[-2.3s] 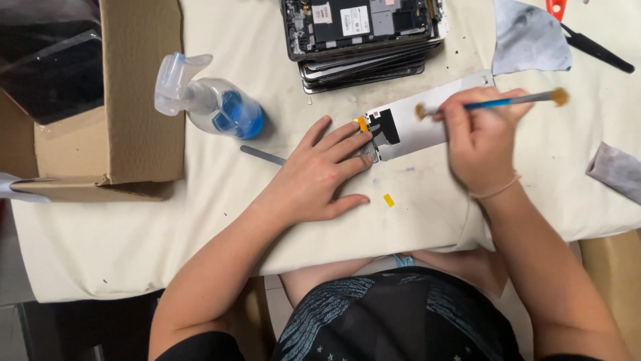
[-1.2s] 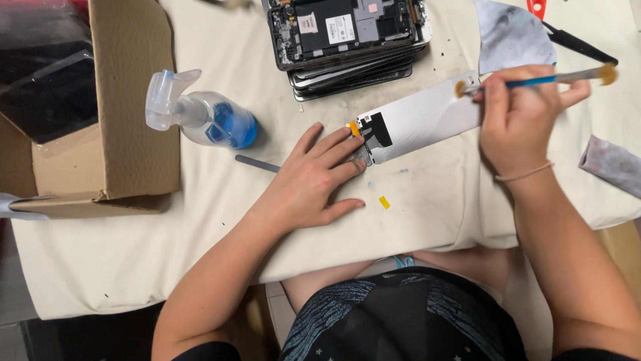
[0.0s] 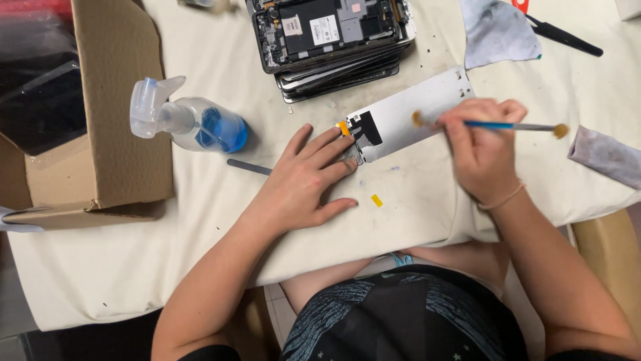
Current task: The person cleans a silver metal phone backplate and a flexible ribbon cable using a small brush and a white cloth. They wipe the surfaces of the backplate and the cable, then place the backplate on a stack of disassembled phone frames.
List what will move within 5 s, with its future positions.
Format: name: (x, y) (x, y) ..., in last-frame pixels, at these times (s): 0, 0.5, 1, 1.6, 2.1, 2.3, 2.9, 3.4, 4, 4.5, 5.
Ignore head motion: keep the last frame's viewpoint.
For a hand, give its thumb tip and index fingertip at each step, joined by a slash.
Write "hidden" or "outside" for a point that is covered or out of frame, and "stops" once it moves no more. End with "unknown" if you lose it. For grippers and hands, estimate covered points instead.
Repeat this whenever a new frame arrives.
silver phone backplate with orange ribbon cable: (411, 114) (412, 113) (412, 116) (409, 117) (421, 107) (399, 119) (437, 102) (427, 107) (400, 120) (412, 112) (402, 121)
blue double-ended brush: (491, 125) (532, 114) (556, 96) (587, 74) stops
white stained cleaning cloth: (497, 34) (497, 34) (497, 34) (456, 95) (381, 110) (449, 92) (408, 96) (389, 100) (432, 103) (364, 124) (440, 92)
right hand: (458, 115)/(446, 129) (491, 103)/(474, 118) (535, 40)/(567, 9) (434, 132)/(454, 79) (365, 169)/(353, 127) (414, 149)/(409, 104) (380, 148)/(363, 105) (367, 160)/(349, 115) (420, 143)/(417, 97) (362, 174)/(347, 125) (417, 130)/(428, 79)

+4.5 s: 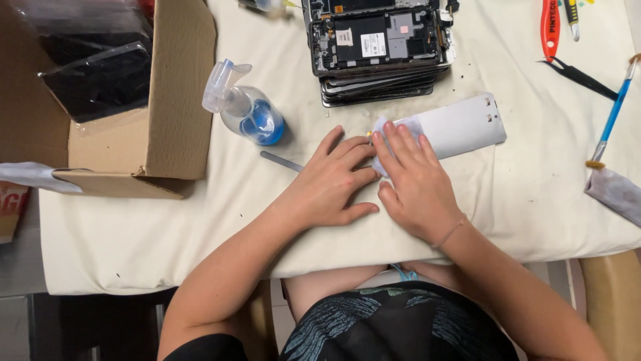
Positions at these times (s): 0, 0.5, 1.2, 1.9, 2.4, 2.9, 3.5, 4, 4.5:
silver phone backplate with orange ribbon cable: (443, 130) (431, 137) (460, 124) (444, 129) (441, 130) (440, 130) (442, 129) (439, 124) (435, 119)
blue double-ended brush: (615, 110) (615, 110) (615, 110) (615, 110) (615, 110) hidden hidden hidden (533, 66)
white stained cleaning cloth: (397, 135) (469, 116) (420, 118) (427, 154) (404, 157) (422, 157) (569, 132) (521, 67) (521, 67)
left hand: (378, 209)/(378, 177) (378, 206)/(376, 178) (379, 208)/(378, 174) (379, 207)/(376, 173) (375, 208)/(376, 173) (375, 209)/(376, 173) (376, 206)/(378, 171) (375, 204)/(377, 161) (373, 202)/(373, 150)
right hand: (385, 183)/(378, 135) (442, 149)/(457, 104) (402, 162)/(401, 111) (405, 204)/(401, 157) (411, 178)/(393, 161) (438, 171)/(404, 166) (572, 147)/(561, 125) unknown

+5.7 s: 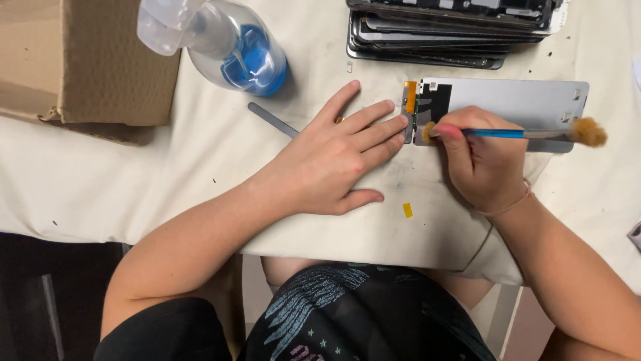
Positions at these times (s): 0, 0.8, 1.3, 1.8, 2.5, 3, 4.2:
silver phone backplate with orange ribbon cable: (503, 105) (502, 106) (507, 103) (496, 116) (466, 106) (514, 107) (482, 132)
blue double-ended brush: (506, 133) (494, 137) (524, 123) (497, 160) (465, 204) (459, 210) (501, 172)
white stained cleaning cloth: (637, 75) (637, 75) (637, 75) (573, 98) (491, 128) (488, 134) (541, 110)
left hand: (381, 200)/(402, 136) (380, 199)/(401, 137) (380, 202)/(403, 138) (380, 201)/(396, 141) (374, 203)/(395, 140) (374, 202)/(395, 142) (369, 198)/(384, 145)
right hand: (447, 122)/(440, 135) (435, 125)/(430, 136) (460, 130)/(447, 139) unknown

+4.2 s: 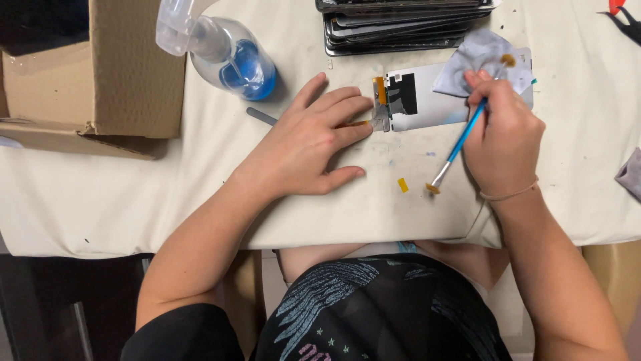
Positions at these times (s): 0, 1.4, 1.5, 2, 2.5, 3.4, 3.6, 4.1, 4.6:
silver phone backplate with orange ribbon cable: (451, 100) (440, 93) (443, 92) (456, 90) (462, 95) (456, 92) (451, 88) (443, 89) (438, 93)
blue double-ended brush: (469, 127) (508, 22) (513, 11) (418, 105) (429, 85) (422, 84) (423, 87) (411, 106) (375, 119)
white stained cleaning cloth: (485, 64) (523, 71) stops
left hand: (362, 176)/(368, 128) (384, 209)/(356, 133) (384, 209)/(356, 131) (383, 210)/(361, 129) (382, 212)/(364, 132) (380, 199)/(359, 138) (343, 133)/(332, 116) (305, 130)/(299, 139) (290, 127)/(278, 143)

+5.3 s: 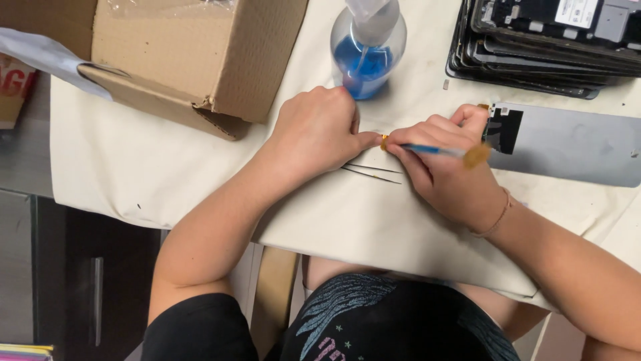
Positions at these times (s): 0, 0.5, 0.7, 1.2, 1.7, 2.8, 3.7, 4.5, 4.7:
silver phone backplate with orange ribbon cable: (567, 143) (571, 141) (571, 141) (578, 139) (572, 139) (567, 143) (567, 142) (587, 135) (572, 140)
blue double-ended brush: (429, 149) (482, 132) (473, 135) (520, 136) hidden outside stops
white stained cleaning cloth: outside outside outside outside outside (485, 174) outside (577, 131) outside
left hand: (379, 139)/(345, 143) (380, 140)/(348, 140) (380, 139)/(347, 142) (379, 139)/(344, 151) (378, 136)/(345, 154) (372, 137)/(351, 154) (380, 129)/(352, 151) (464, 174)/(464, 156) (491, 167)/(489, 161)
right hand: (391, 140)/(393, 147) (423, 140)/(424, 150) (413, 138)/(412, 145) (476, 138)/(478, 165) outside (438, 175)/(463, 144) (590, 167)/(622, 137) (506, 165)/(524, 114) (567, 154)/(601, 102)

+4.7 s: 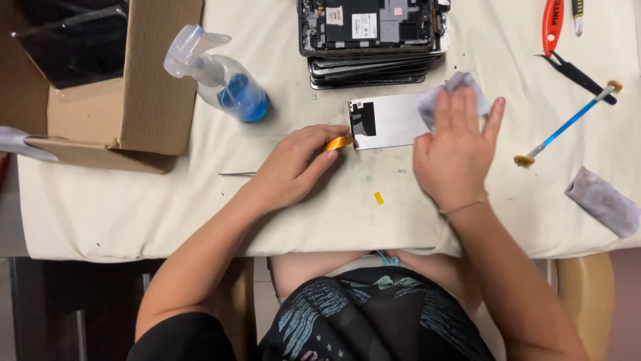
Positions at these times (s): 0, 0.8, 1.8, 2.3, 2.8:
silver phone backplate with orange ribbon cable: (411, 120) (397, 126) (412, 118) (414, 127) (410, 125)
white stained cleaning cloth: (453, 100) (415, 105) (558, 89) hidden hidden
left hand: (337, 149)/(345, 146) (340, 155)/(345, 157) (367, 165)/(377, 134) (368, 134)/(370, 118) (360, 126)/(356, 109)
right hand: (423, 132)/(430, 90) (395, 151)/(394, 99) (548, 91)/(565, 66) outside unknown

